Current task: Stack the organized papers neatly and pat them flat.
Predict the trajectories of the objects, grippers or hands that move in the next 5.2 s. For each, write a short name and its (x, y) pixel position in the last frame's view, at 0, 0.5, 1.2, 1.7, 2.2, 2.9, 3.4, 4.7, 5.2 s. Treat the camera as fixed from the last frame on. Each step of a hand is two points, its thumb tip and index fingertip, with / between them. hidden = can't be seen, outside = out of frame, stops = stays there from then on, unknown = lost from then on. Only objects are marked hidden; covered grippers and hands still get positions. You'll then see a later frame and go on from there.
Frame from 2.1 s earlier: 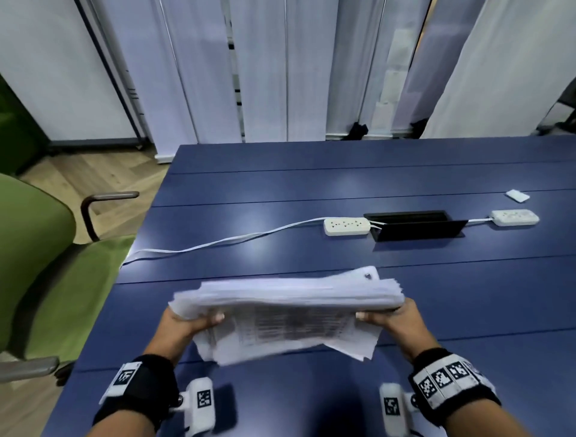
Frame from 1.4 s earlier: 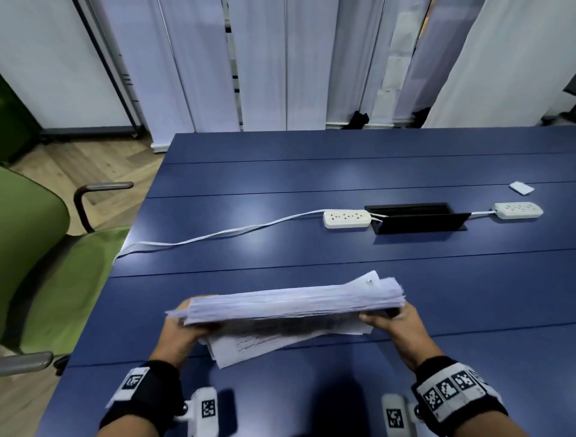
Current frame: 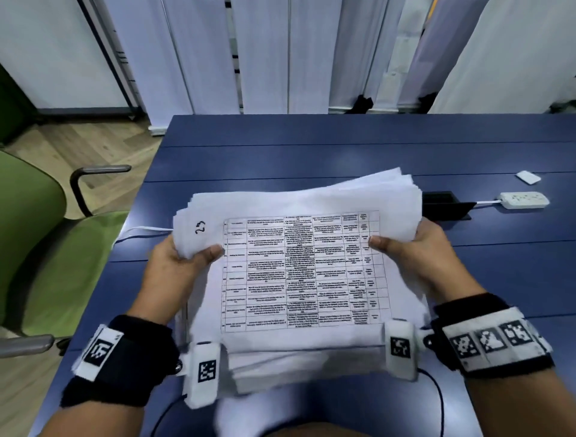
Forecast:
stack of printed white papers: (300, 275) (296, 336) (297, 353) (296, 237) (290, 272) (291, 286) (293, 300) (296, 281) (296, 291)
left hand: (221, 249)/(216, 234) (246, 329)/(225, 319) (244, 354)/(233, 347) (221, 280)/(203, 258) (231, 291)/(222, 278) (229, 303)/(223, 281) (231, 318)/(226, 284) (236, 282)/(219, 263) (246, 297)/(238, 281)
right hand: (369, 242)/(377, 217) (360, 309)/(364, 296) (353, 355)/(357, 337) (370, 273)/(382, 263) (353, 289)/(357, 282) (356, 308)/(361, 282) (359, 311)/(372, 273) (359, 285)/(376, 261) (355, 303)/(362, 281)

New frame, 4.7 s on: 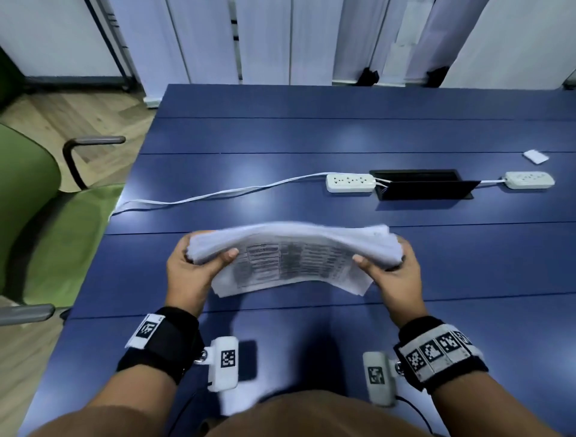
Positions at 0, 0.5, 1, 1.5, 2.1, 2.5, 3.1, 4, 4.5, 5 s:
stack of printed white papers: (293, 255) (294, 265) (289, 254) (290, 264) (291, 267) (292, 267) (297, 262) (283, 257) (309, 265) (296, 264)
left hand: (233, 254)/(216, 235) (243, 269)/(235, 254) (231, 249)/(213, 230) (207, 229)/(205, 244) (203, 230)/(204, 240) (199, 229)/(205, 240) (204, 229)/(200, 236) (251, 272)/(237, 254) (259, 285)/(249, 267) (245, 257)/(255, 246)
right hand: (357, 260)/(375, 236) (353, 278)/(360, 257) (363, 257)/(381, 233) (360, 261)/(377, 237) (369, 246)/(364, 253) (387, 248)/(381, 248) (353, 269)/(393, 226) (343, 299)/(348, 271) (371, 253)/(379, 224) (275, 265)/(256, 173)

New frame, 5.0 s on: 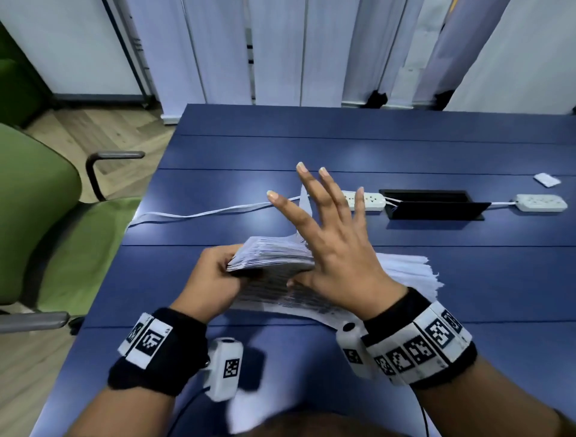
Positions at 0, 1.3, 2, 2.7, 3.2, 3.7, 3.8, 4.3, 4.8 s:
stack of printed white papers: (311, 281) (310, 230) (308, 254) (312, 247) (318, 246) (323, 246) (314, 245) (314, 242) (321, 237)
left hand: (261, 272)/(271, 262) (267, 250)/(266, 237) (282, 253)/(260, 225) (278, 234)/(256, 204) (293, 238)/(275, 209) (300, 245)/(284, 218) (298, 248)/(285, 222) (295, 246)/(280, 223) (296, 242)/(290, 227)
right hand: (289, 281)/(276, 193) (347, 248)/(346, 234) (342, 251)/(369, 219) (357, 244)/(369, 207) (348, 253)/(360, 224) (352, 247)/(360, 221) (348, 250)/(355, 223) (344, 253)/(357, 226) (333, 251)/(360, 220)

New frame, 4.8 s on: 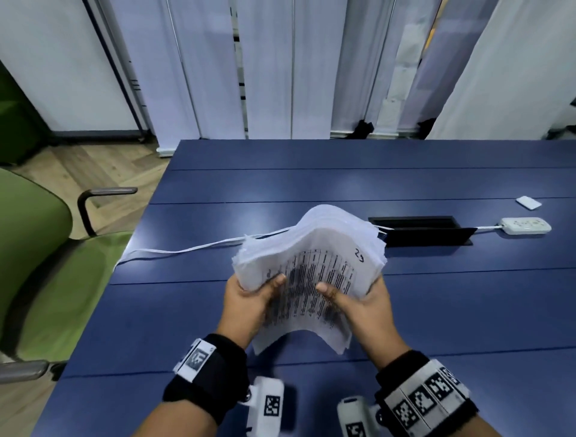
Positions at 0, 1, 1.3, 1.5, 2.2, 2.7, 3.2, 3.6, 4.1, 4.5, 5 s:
stack of printed white papers: (307, 275) (286, 281) (288, 276) (292, 293) (289, 287) (293, 309) (284, 311) (278, 321) (264, 302) (260, 317) (288, 330)
left hand: (283, 280)/(277, 265) (220, 312)/(216, 289) (224, 297)/(214, 273) (234, 329)/(229, 300) (227, 308)/(206, 288) (234, 327)/(223, 302) (228, 348)/(226, 314) (215, 342)/(216, 319) (202, 314)/(190, 292) (196, 315)/(195, 298) (227, 332)/(220, 316)
right hand: (319, 289)/(346, 256) (368, 265)/(374, 242) (368, 273)/(369, 251) (366, 277)/(369, 257) (352, 295)/(364, 281) (348, 321)/(372, 285) (362, 326)/(367, 275) (354, 317)/(359, 280) (335, 313)/(345, 295) (318, 331)/(333, 308) (343, 361)/(353, 328)

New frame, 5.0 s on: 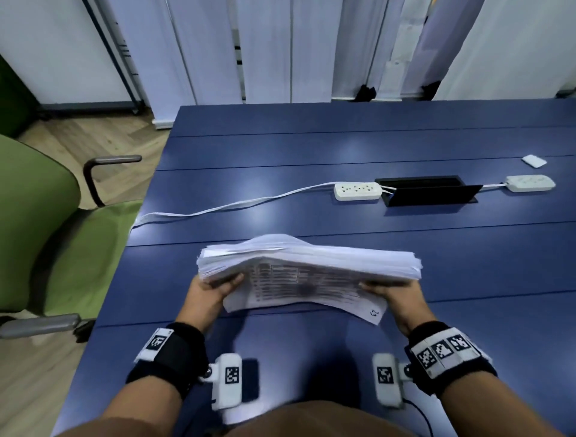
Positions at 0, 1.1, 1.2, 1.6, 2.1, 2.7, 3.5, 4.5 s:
stack of printed white papers: (306, 274) (337, 257) (335, 262) (337, 270) (336, 273) (336, 273) (337, 276) (344, 282)
left hand: (251, 275)/(241, 265) (262, 267)/(260, 252) (271, 268)/(259, 255) (263, 259)/(250, 251) (257, 244)/(248, 252) (267, 253)/(263, 255) (258, 248)/(243, 247) (295, 304)/(274, 269)
right hand: (359, 297)/(366, 272) (391, 268)/(398, 251) (393, 273)/(396, 252) (392, 266)/(411, 225) (389, 267)/(390, 248) (394, 268)/(392, 249) (390, 273)/(388, 242) (408, 298)/(403, 252)

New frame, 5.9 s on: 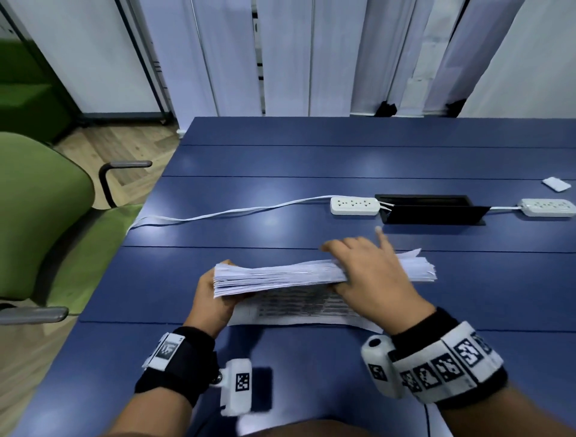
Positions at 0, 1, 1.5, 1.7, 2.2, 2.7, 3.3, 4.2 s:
stack of printed white papers: (315, 290) (309, 263) (313, 250) (313, 244) (318, 255) (317, 256) (319, 255) (325, 247)
left hand: (264, 292)/(245, 285) (280, 267)/(269, 245) (274, 248)/(260, 230) (272, 242)/(253, 220) (274, 244)/(260, 226) (280, 262)/(263, 232) (285, 260)/(264, 228) (300, 256)/(285, 230)
right hand: (332, 283)/(322, 247) (337, 264)/(359, 241) (360, 243)/(366, 233) (366, 239)/(374, 229) (358, 248)/(383, 217) (355, 256)/(396, 217) (359, 256)/(390, 222) (349, 254)/(376, 220)

